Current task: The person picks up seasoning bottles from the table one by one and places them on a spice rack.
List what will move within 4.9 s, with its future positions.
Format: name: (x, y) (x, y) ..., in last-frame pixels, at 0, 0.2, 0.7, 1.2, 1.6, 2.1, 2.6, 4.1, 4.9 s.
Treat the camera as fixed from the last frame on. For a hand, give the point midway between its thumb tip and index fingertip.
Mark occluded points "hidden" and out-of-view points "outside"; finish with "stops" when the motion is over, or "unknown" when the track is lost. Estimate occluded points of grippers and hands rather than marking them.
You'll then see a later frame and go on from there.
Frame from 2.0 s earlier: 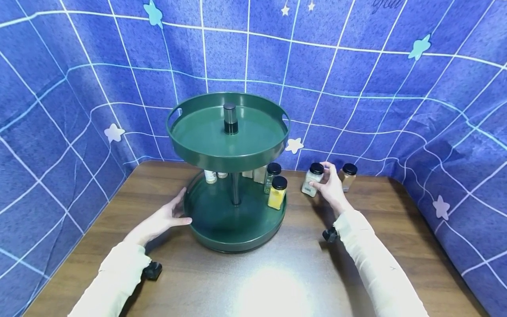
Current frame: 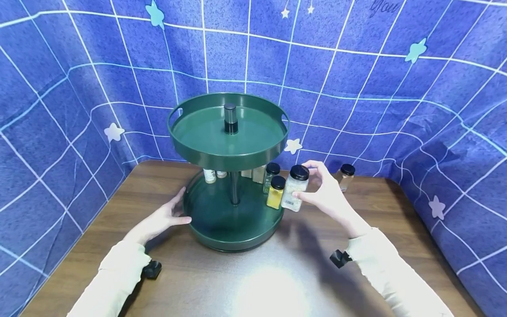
white seasoning jar with black lid: (295, 188) (289, 191) (276, 197) (271, 201) (271, 204) (270, 207) stops
right hand: (293, 180) (288, 183) (274, 189) (269, 195) (267, 198) (267, 202) (268, 203) (321, 171) (337, 167)

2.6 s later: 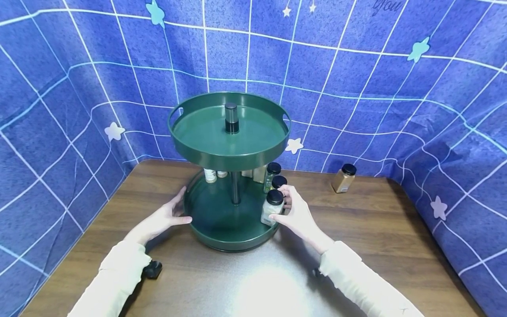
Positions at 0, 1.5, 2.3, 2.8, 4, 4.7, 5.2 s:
right hand: (269, 203) (322, 171) (338, 167) (345, 169) (342, 173) (339, 173) (338, 174)

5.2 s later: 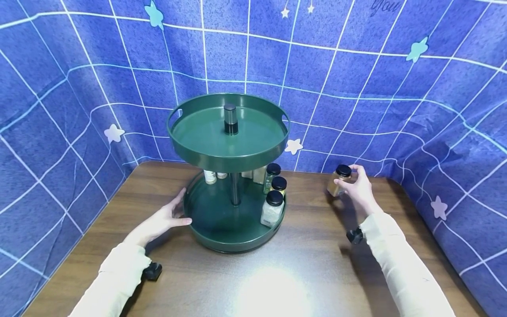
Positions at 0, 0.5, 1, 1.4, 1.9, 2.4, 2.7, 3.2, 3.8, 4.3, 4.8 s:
brown seasoning jar with black lid: (338, 180) (336, 179) (332, 179) (328, 178) (322, 179) (311, 183) (300, 186) (279, 196) (263, 209) (257, 217) (257, 221)
right hand: (337, 175) (334, 172) (330, 171) (327, 171) (321, 172) (308, 176) (298, 179) (277, 189) (260, 202) (252, 213) (252, 219)

